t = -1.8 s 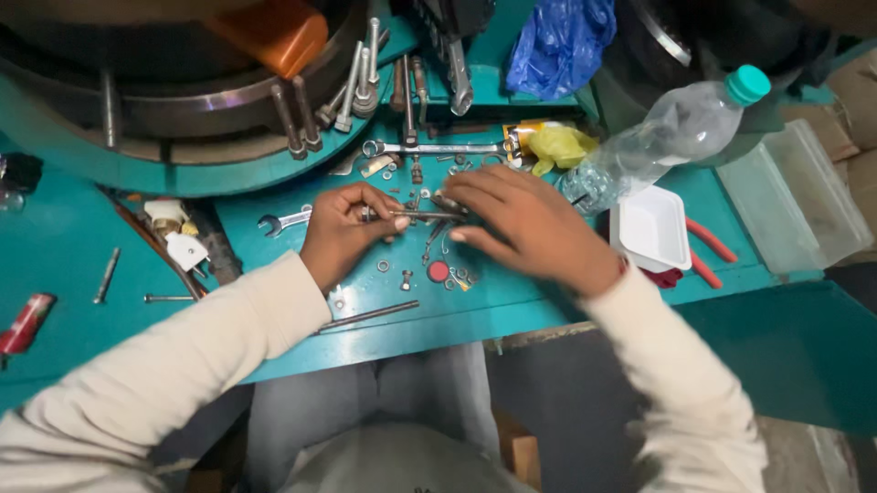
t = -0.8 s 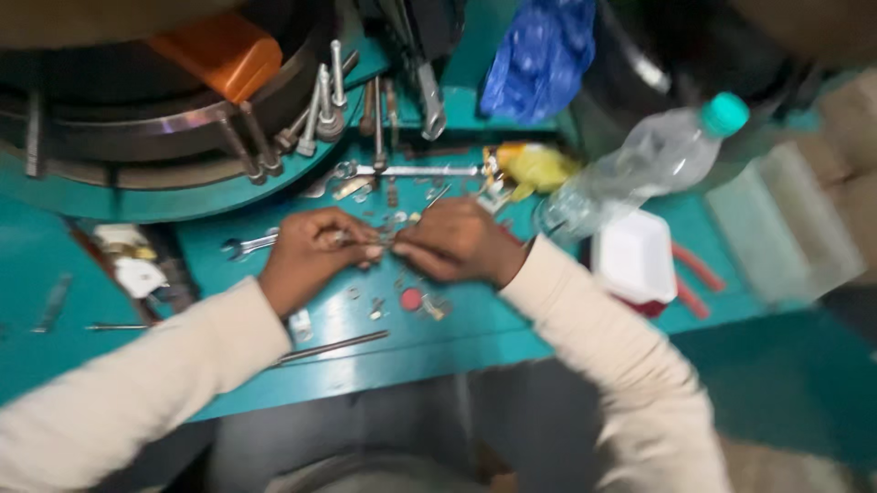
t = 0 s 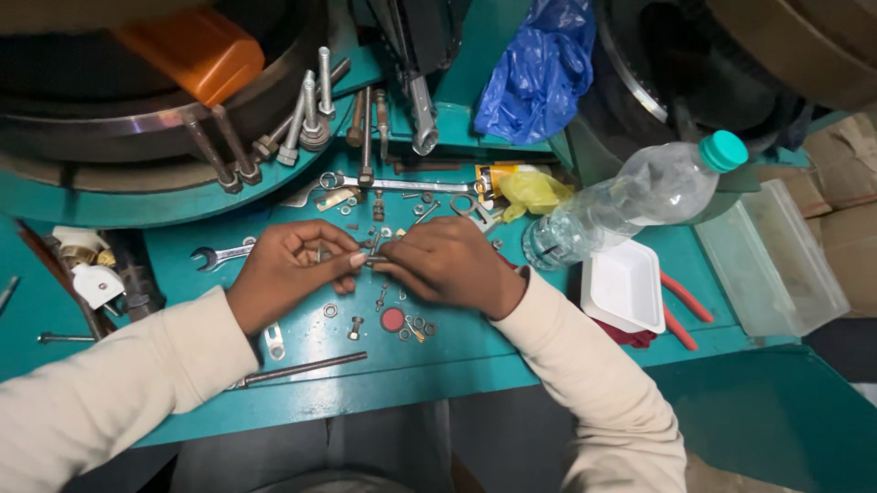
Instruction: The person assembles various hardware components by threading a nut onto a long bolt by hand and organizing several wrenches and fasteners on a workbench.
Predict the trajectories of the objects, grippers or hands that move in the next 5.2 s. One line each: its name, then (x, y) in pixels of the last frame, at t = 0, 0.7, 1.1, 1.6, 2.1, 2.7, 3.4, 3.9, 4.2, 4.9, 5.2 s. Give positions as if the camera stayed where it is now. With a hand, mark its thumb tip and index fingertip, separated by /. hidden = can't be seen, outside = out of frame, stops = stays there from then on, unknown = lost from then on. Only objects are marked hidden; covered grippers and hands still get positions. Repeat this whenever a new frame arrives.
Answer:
left hand: (354, 262)/(359, 250) (349, 253)/(351, 245) (352, 257)/(354, 249) (351, 254)/(351, 247) (348, 252)/(349, 244) (349, 248)/(348, 242) stops
right hand: (380, 272)/(388, 260) (379, 270)/(383, 242) (383, 257)/(381, 249) (378, 256)/(373, 247) (376, 258)/(380, 255) (375, 260)/(377, 255) (375, 263)/(365, 244) (379, 256)/(366, 238) (376, 263)/(370, 247) (366, 260)/(364, 252) (364, 269)/(367, 255)

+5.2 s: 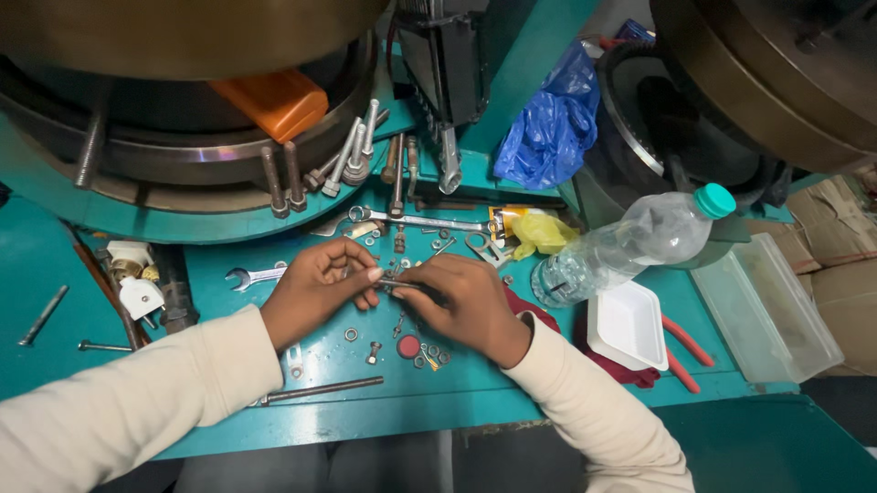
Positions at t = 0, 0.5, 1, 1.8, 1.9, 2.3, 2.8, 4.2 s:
left hand: (375, 274)/(376, 271) (375, 276)/(377, 268) (374, 276)/(372, 247) stops

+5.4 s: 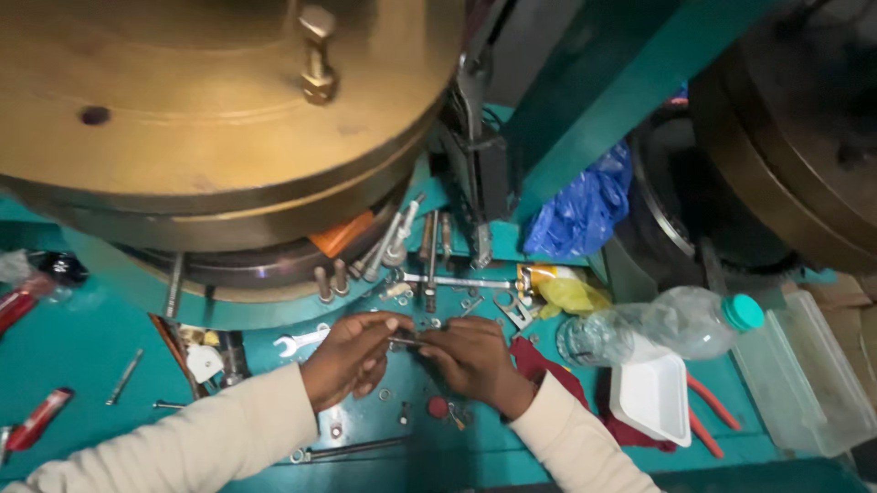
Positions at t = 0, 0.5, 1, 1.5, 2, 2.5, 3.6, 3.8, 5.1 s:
long dark bolt with nut and washer: (407, 341) (407, 341) (405, 345) (448, 304) (446, 315) (459, 329) (407, 331) (402, 332) (445, 293)
left hand: (390, 319)/(412, 330) (394, 325)/(415, 339) (392, 330)/(413, 343) (378, 318)/(407, 312) (374, 310)/(409, 312) (376, 313)/(411, 312) (411, 369)/(416, 379) (409, 365)/(416, 372) (390, 362)/(415, 303)
right hand: (421, 351)/(422, 335) (426, 347)/(424, 332) (425, 352)/(420, 339) (474, 310)/(467, 305) (477, 318)/(468, 313) (494, 319)/(486, 315) (411, 391)/(413, 358) (409, 387)/(417, 367) (455, 341)/(470, 324)

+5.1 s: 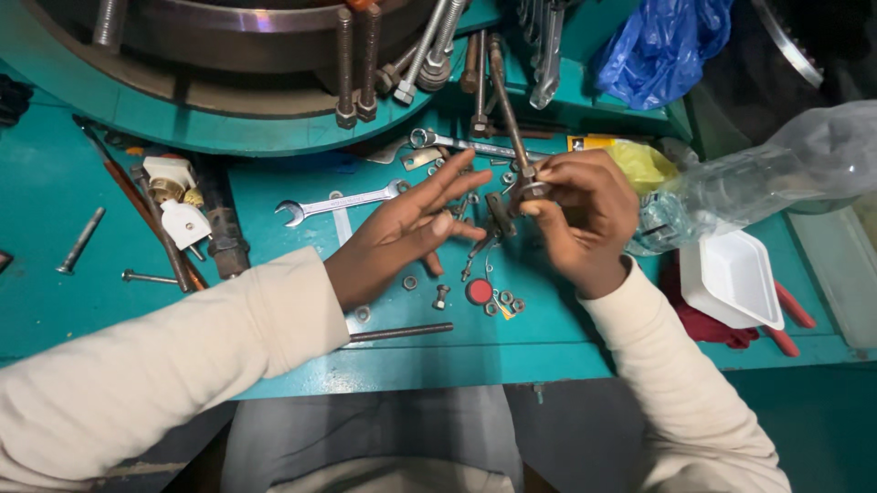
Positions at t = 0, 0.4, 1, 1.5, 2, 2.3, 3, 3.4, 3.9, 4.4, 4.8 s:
long dark bolt with nut and washer: (514, 126) (509, 117) (507, 107) (503, 95) (501, 51) (490, 40) (485, 81) (513, 51) (494, 43) (489, 36) (489, 49)
left hand: (446, 220)/(465, 148) (437, 214)/(461, 146) (432, 201)/(449, 134) (430, 199)/(466, 138) (420, 197)/(458, 132) (414, 199)/(458, 131) (404, 201)/(462, 137) (412, 201)/(468, 139) (412, 204)/(468, 142) (417, 208)/(474, 149) (424, 206)/(478, 160)
right hand: (528, 198)/(550, 173) (518, 176)/(537, 153) (528, 161)/(541, 137) (518, 152)/(536, 123) (522, 63)/(539, 39) (524, 50)/(519, 25) (492, 135)/(504, 114) (526, 99)/(545, 83) (498, 91)/(520, 77) (530, 93)/(508, 62) (561, 96)/(533, 70)

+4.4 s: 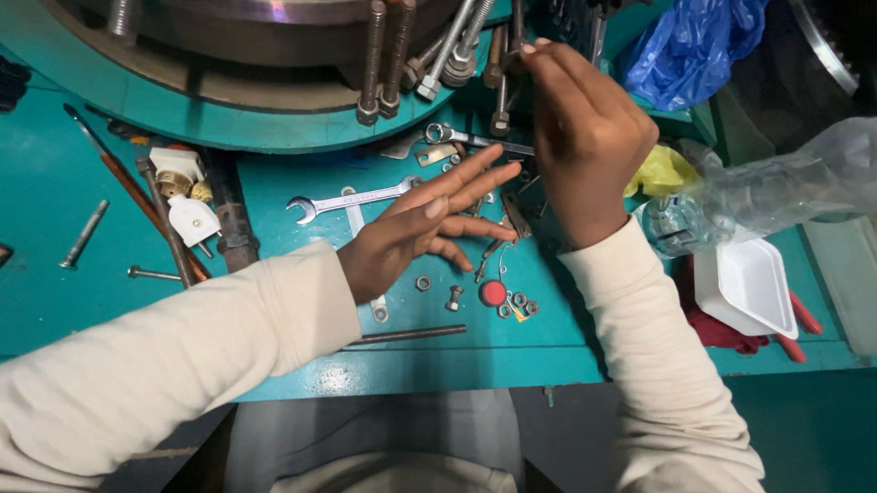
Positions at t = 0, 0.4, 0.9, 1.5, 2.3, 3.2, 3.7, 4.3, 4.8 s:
long dark bolt with nut and washer: (518, 30) (473, 195) stops
wrench set in black holder: (586, 22) (586, 22) (586, 22) (511, 145) (534, 137) (620, 96) (583, 107) (574, 132) (400, 298)
left hand: (441, 206)/(494, 146) (447, 204)/(498, 158) (481, 250)/(496, 233) (482, 250)/(507, 203) (481, 227)/(486, 192) (477, 301)/(475, 138) (478, 301)/(487, 148) (440, 270)/(468, 155) (282, 326)/(331, 283)
right hand: (555, 90)/(536, 58) (589, 95)/(563, 66) (590, 180)/(573, 171) (485, 256)/(502, 227) (496, 218)/(503, 197) (617, 143)/(693, 75) (633, 118)/(679, 81) (628, 150)/(687, 106) (479, 324)/(469, 292)

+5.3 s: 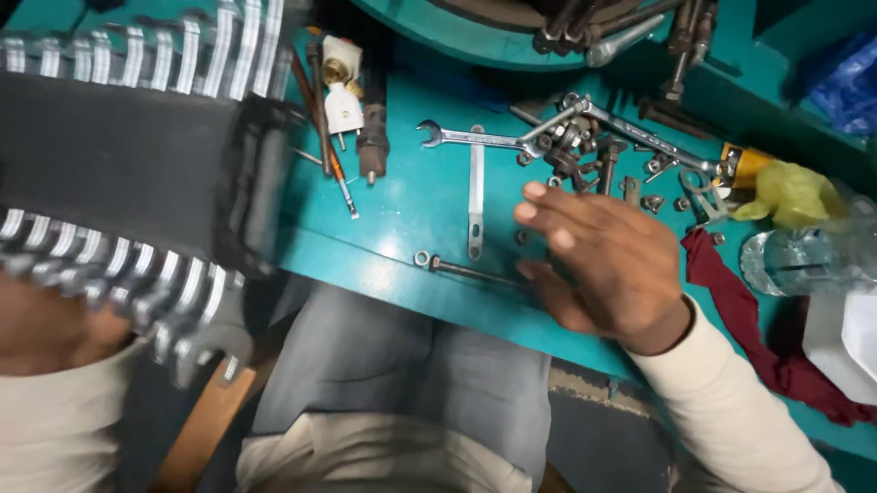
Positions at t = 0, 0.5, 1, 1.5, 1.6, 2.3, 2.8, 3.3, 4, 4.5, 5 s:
wrench set in black holder: (123, 171) (143, 86) (158, 74) (154, 64) (183, 77) (183, 77) (183, 77) (183, 77) (183, 77) hidden hidden
left hand: outside (84, 137)/(79, 121) (114, 151)/(110, 138) (126, 163)/(121, 151) (131, 168)/(127, 156) (150, 198)/(144, 187) (447, 244)/(481, 228) (578, 233)/(586, 223) (582, 201)/(578, 202) (583, 199)/(581, 199) (584, 208)/(581, 205)
right hand: (518, 246)/(550, 213) (501, 228)/(502, 204) (508, 219)/(495, 195) (507, 223)/(492, 199) (505, 224)/(492, 202) (507, 221)/(496, 203) (643, 190)/(625, 187) (688, 186)/(693, 177) (805, 160)/(786, 122) (805, 170)/(784, 123) (832, 161)/(823, 138)

